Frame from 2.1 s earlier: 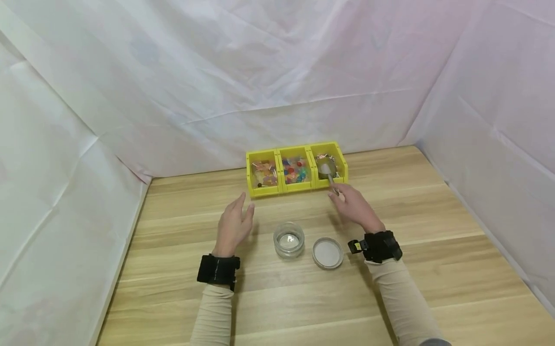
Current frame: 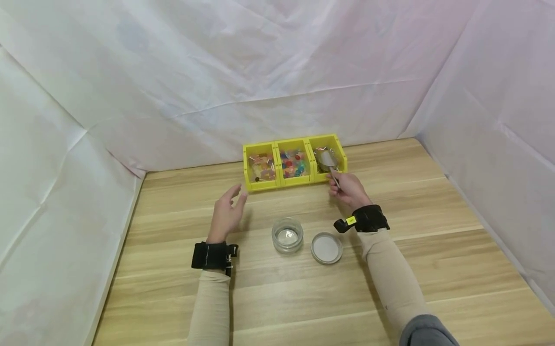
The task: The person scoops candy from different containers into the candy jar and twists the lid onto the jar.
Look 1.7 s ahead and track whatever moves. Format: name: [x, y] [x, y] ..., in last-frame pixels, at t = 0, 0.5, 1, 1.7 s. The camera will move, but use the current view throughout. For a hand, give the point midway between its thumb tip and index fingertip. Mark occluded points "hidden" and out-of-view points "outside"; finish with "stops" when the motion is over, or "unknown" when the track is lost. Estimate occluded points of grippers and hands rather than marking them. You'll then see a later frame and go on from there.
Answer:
left hand: [242, 189] [238, 176] [243, 169] [244, 169]

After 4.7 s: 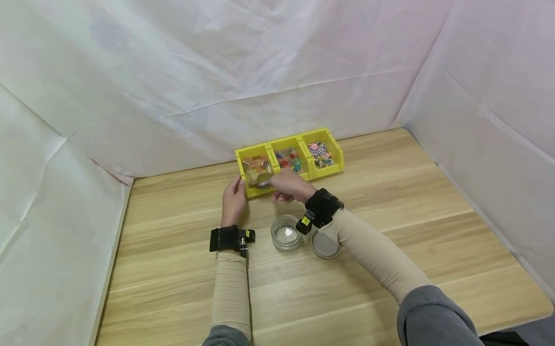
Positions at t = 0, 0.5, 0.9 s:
right hand: [270, 185] [262, 194] [264, 194]

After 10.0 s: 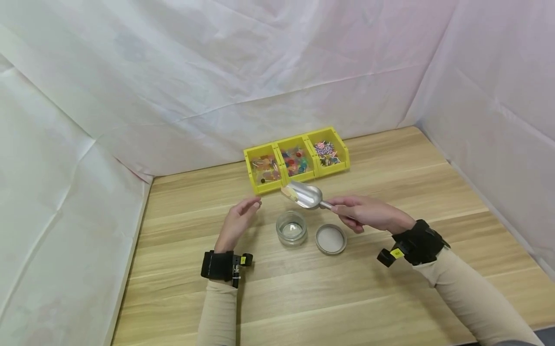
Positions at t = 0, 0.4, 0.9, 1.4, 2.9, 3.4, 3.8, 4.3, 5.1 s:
metal candy scoop: [311, 198] [316, 204] [318, 211] [320, 218] [319, 226] stops
left hand: [258, 203] [264, 207] [271, 213] [276, 217] [289, 226] stops
right hand: [328, 208] [332, 214] [336, 221] [339, 228] [340, 235] stops

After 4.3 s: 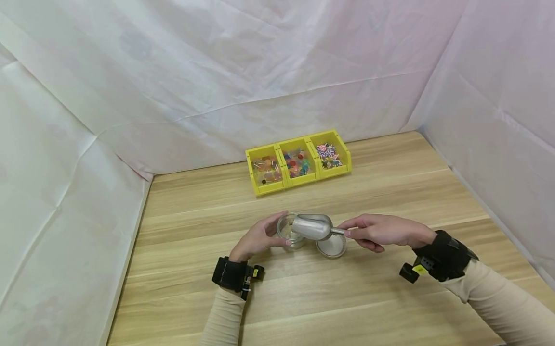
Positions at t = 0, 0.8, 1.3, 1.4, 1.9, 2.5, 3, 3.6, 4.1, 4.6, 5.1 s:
metal candy scoop: [319, 228] [319, 228] [319, 227] [319, 226] [319, 225] [320, 224] [321, 218] [323, 207] [326, 198] [322, 189] [318, 179]
right hand: [342, 237] [343, 237] [342, 236] [342, 236] [342, 232] [339, 229] [342, 224] [344, 213] [348, 207] [340, 199] [332, 188]

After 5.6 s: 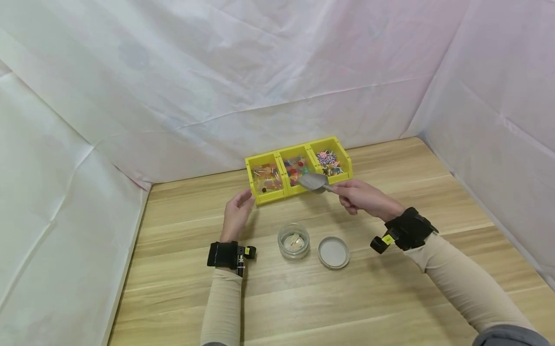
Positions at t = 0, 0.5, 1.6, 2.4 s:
right hand: [332, 192] [330, 192] [322, 189] [320, 183]

